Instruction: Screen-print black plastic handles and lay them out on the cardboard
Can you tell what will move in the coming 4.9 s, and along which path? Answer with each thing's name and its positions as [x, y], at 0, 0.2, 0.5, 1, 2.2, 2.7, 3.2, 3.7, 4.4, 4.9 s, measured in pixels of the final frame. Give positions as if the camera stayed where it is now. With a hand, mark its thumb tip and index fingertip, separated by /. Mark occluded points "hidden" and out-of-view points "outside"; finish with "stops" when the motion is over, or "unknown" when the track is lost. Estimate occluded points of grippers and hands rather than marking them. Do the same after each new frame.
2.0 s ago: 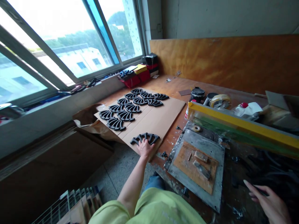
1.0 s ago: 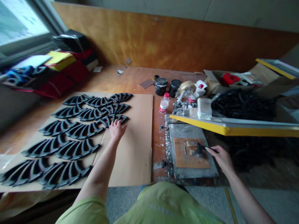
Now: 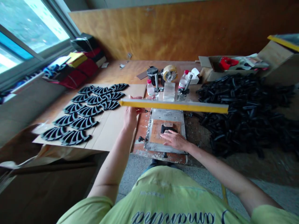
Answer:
yellow-edged screen-printing frame: [172, 106] [167, 128] [166, 129] [166, 128] [169, 107] [169, 90] stops
flat ink squeegee: [169, 91] [169, 91] [164, 116] [164, 131] [166, 94] stops
black plastic handle: [167, 129] hidden hidden hidden [168, 130] [154, 134] [124, 133] [125, 132] [127, 134] [124, 135]
black plastic handle: hidden hidden hidden hidden hidden hidden hidden [217, 137] [202, 129] [165, 129]
left hand: [130, 97]/[141, 100] [140, 122]/[144, 122] [149, 131]/[147, 127] [148, 132]/[148, 128] [133, 101]/[142, 100] [158, 133]/[161, 139] [128, 134]/[126, 139] [129, 134]/[126, 138] [130, 138]/[127, 142] unknown
right hand: [165, 144]/[162, 136] [187, 121]/[186, 120] [168, 118]/[167, 113] [168, 132]/[167, 134] [181, 116]/[184, 116] [157, 136]/[158, 136] [251, 151]/[250, 151] [212, 135]/[220, 136] [202, 132]/[204, 127] [167, 130]/[163, 128]

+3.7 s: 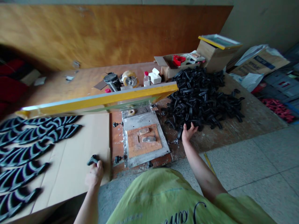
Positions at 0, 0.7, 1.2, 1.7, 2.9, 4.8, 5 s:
yellow-edged screen-printing frame: [117, 102] [117, 102] [117, 102] [132, 141] [132, 142] [114, 102] [114, 102]
flat ink squeegee: [124, 103] [124, 103] [124, 103] [124, 103] [128, 129] hidden hidden
black plastic handle: [94, 161] [96, 162] [88, 169] stops
black plastic handle: [189, 125] [174, 124] [142, 137] hidden hidden [85, 172] [92, 168]
right hand: [185, 125]/[191, 123] [176, 127]/[176, 121] [143, 137]/[139, 137] [158, 119]/[156, 117] [135, 132]/[130, 127] [170, 122]/[170, 121] [172, 123]/[173, 121]

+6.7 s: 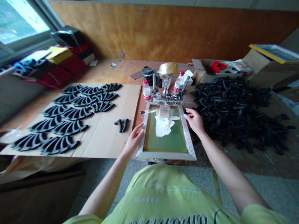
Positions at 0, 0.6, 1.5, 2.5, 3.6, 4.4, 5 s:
yellow-edged screen-printing frame: [166, 130] [164, 130] [171, 114] [183, 93] [166, 131] [164, 130] [167, 128]
flat ink squeegee: [164, 112] [166, 136] [165, 99] [165, 99] [165, 99] [164, 128] [164, 108]
black plastic handle: hidden hidden [167, 132] hidden [115, 127] stops
left hand: [143, 130]/[143, 126] [146, 134]/[145, 131] [130, 107]/[142, 108] unknown
right hand: [184, 114]/[184, 108] [170, 136]/[167, 138] unknown

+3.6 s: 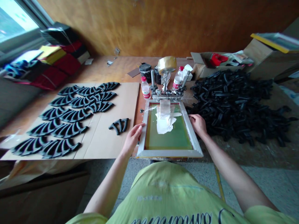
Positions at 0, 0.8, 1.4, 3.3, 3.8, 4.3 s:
yellow-edged screen-printing frame: [167, 129] [166, 128] [168, 126] [171, 86] [171, 86] [167, 127]
flat ink squeegee: [165, 109] [166, 126] [166, 84] stops
black plastic handle: hidden hidden hidden [208, 133] [166, 129] hidden
left hand: [142, 126]/[145, 125] [147, 134]/[146, 131] [139, 122]/[142, 122] [118, 130]/[117, 137] [127, 96]/[133, 98] [141, 123]/[144, 124]
right hand: [188, 117]/[186, 116] [169, 129]/[166, 130] [179, 99]/[181, 90] [206, 136]/[210, 134] [174, 131]/[167, 127] [187, 117]/[185, 114]

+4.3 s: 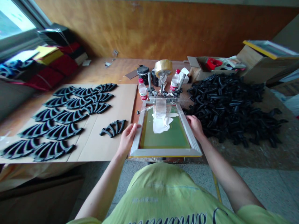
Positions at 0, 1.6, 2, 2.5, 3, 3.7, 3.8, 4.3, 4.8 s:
yellow-edged screen-printing frame: [164, 129] [170, 104] [182, 92] stops
black plastic handle: [123, 125] [123, 125] [123, 125] [123, 125] [123, 125] [123, 123] [123, 124] [104, 119] [104, 120]
black plastic handle: [117, 126] [117, 126] [117, 126] [117, 126] [117, 126] [114, 123] [114, 122] [97, 118] [99, 120]
black plastic handle: [111, 129] [111, 129] [111, 129] [111, 129] [111, 129] [110, 124] [110, 122] [92, 117] [93, 120]
black plastic handle: [106, 132] [106, 132] [106, 132] [106, 132] [106, 132] [103, 125] [103, 121] [84, 117] [88, 121]
black plastic handle: hidden [164, 131] [162, 128] [102, 137] [101, 134] [100, 131] [100, 125] [79, 120] [83, 123]
black plastic handle: hidden hidden hidden hidden [190, 124] [160, 129] [160, 129] [160, 129] [163, 127]
left hand: [137, 125]/[140, 125] [124, 100]/[136, 99] [148, 122]/[154, 124] [108, 136]/[114, 139] unknown
right hand: [183, 119]/[181, 116] [175, 119]/[178, 120] [165, 130]/[166, 130] [193, 129]/[186, 128] [191, 127]/[188, 123] [166, 130]/[159, 129] [165, 130]/[158, 129] [165, 130]/[159, 128] [157, 141]/[153, 131]

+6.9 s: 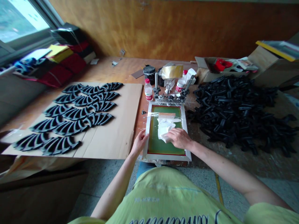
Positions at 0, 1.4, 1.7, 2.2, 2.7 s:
yellow-edged screen-printing frame: [166, 131] [178, 92] [178, 92] [178, 92] [172, 132]
flat ink squeegee: [167, 136] hidden hidden hidden [169, 109]
black plastic handle: hidden [216, 137] [214, 137] [170, 131] hidden
right hand: [169, 137]/[167, 137] [218, 134]/[217, 131] [216, 139]/[212, 136] [174, 129]/[172, 128] [189, 124]/[185, 128]

